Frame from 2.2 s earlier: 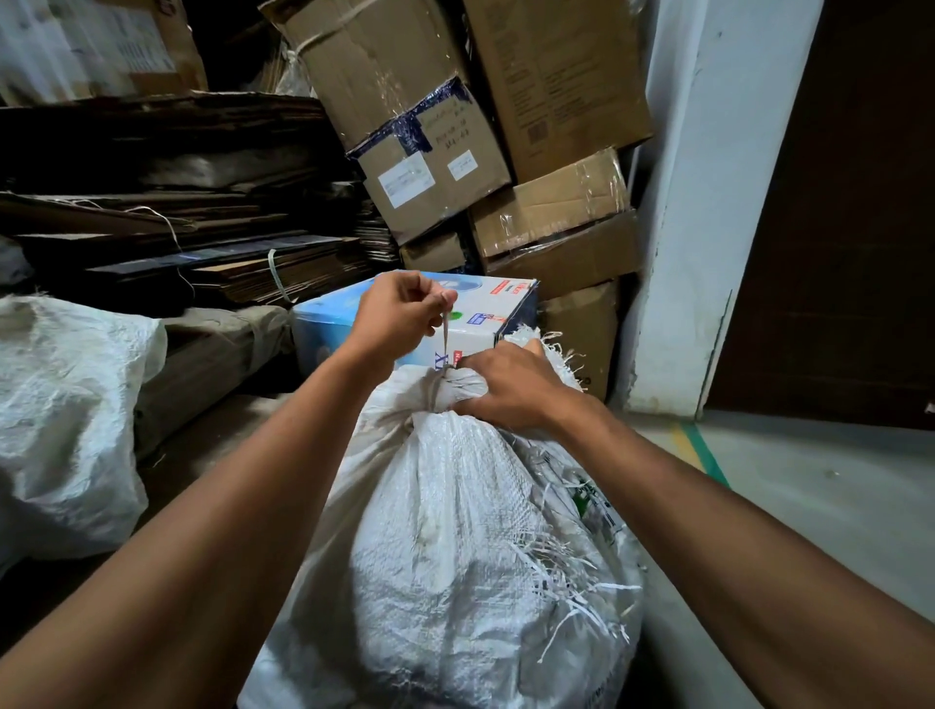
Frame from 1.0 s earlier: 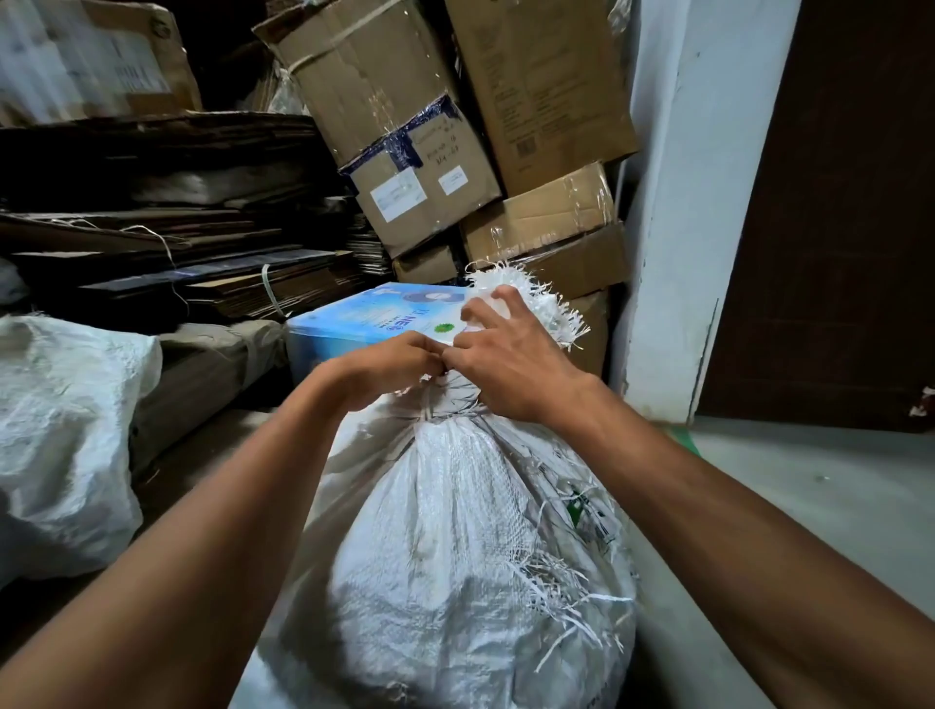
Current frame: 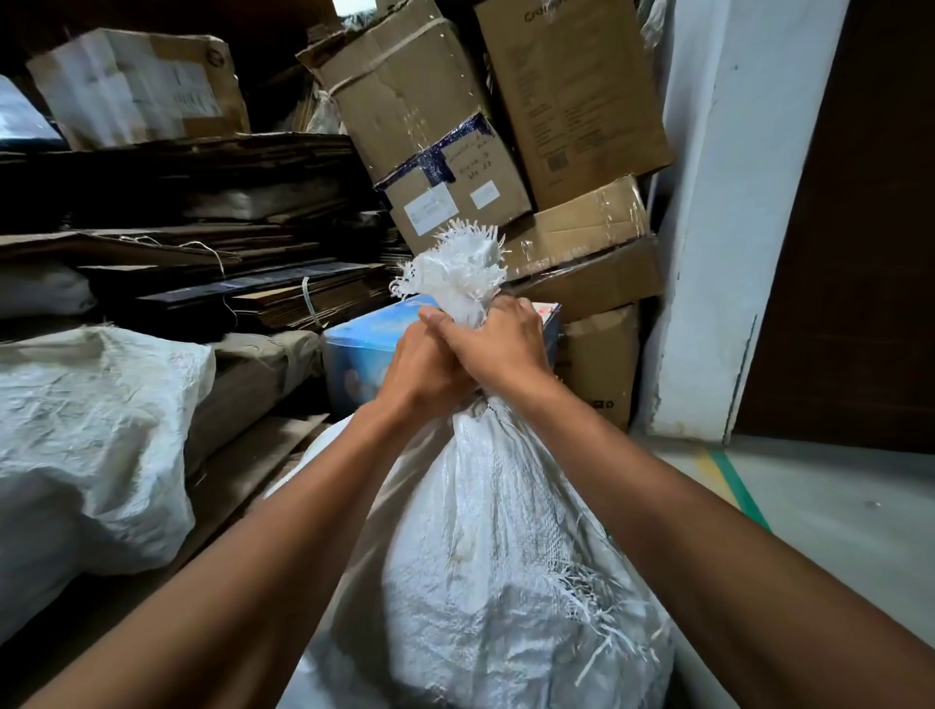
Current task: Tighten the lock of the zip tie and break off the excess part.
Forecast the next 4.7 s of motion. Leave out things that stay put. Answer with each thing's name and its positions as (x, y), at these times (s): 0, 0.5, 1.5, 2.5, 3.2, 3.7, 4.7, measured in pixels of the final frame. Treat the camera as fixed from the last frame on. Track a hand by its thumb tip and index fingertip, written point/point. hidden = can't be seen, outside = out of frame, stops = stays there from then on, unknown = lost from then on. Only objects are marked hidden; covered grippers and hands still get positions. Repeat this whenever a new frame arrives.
left hand: (479, 368)/(461, 360) (450, 308)/(427, 304) (474, 320)/(468, 312) (484, 347)/(476, 305) (471, 366)/(468, 327) (464, 361)/(463, 332) (443, 408)/(458, 375)
right hand: (427, 301)/(476, 300) (471, 300)/(467, 311) (461, 276)/(464, 299) (462, 342)/(440, 301) (461, 434)/(479, 331) (476, 434)/(496, 331) (470, 409)/(492, 340)

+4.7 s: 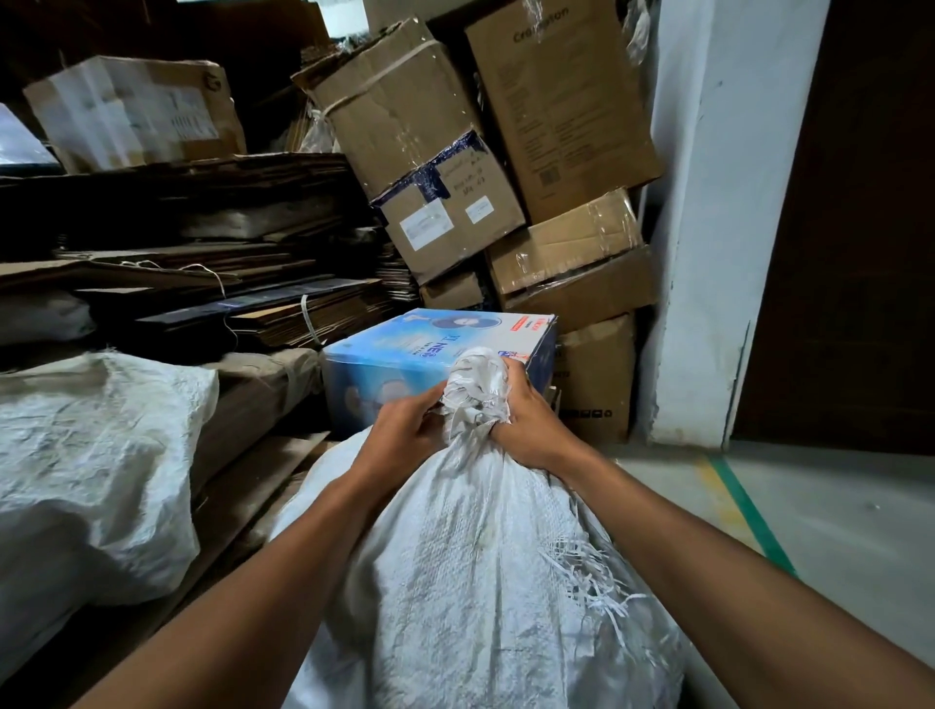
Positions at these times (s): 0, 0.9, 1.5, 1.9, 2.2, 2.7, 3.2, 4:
white woven sack: (479, 563) (479, 561) (477, 554) (487, 530) (515, 454) outside outside hidden
left hand: (448, 425)/(462, 391) (455, 368)/(467, 365) (456, 362)/(462, 360) (464, 335)/(465, 336) (482, 233)/(484, 249) outside outside unknown
right hand: (475, 426)/(494, 356) (487, 412)/(480, 373) (473, 359)/(480, 369) (480, 334)/(494, 346) (504, 234)/(516, 267) outside outside unknown

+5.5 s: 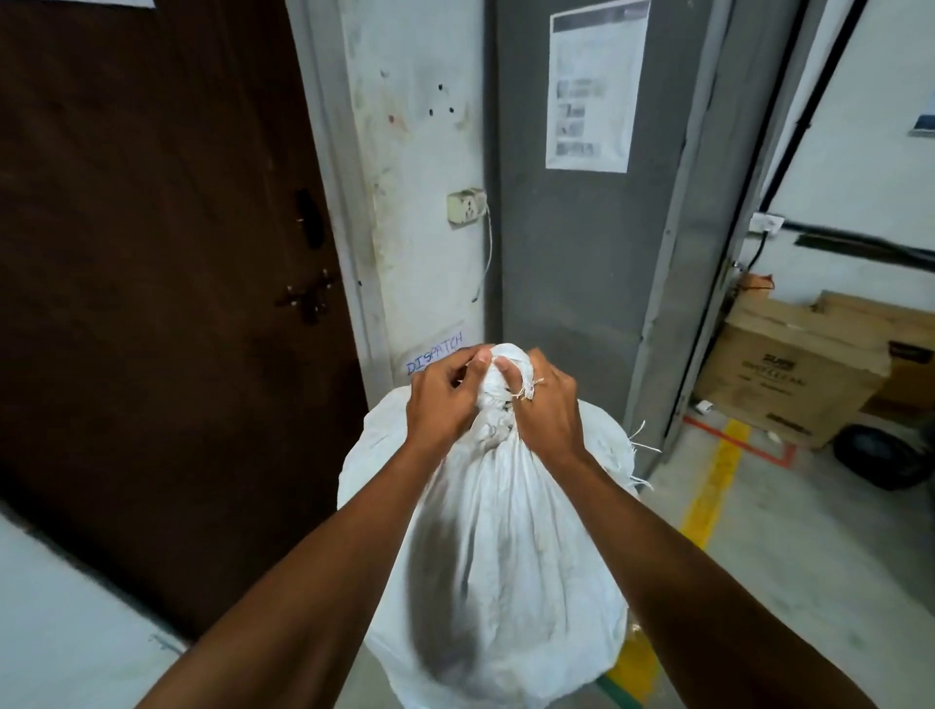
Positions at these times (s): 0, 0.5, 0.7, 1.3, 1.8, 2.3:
white woven sack: (494, 526) (504, 427) (499, 424) (480, 450) (490, 453) (489, 475)
left hand: (483, 345)/(489, 343) (499, 338)/(501, 340) (494, 349)/(497, 350) (470, 396)/(472, 396) (475, 421)/(473, 416) (493, 445)/(490, 436)
right hand: (502, 353)/(518, 373) (513, 340)/(520, 354) (507, 350)/(514, 364) (480, 390)/(488, 400) (480, 409)/(487, 415) (502, 439)/(508, 437)

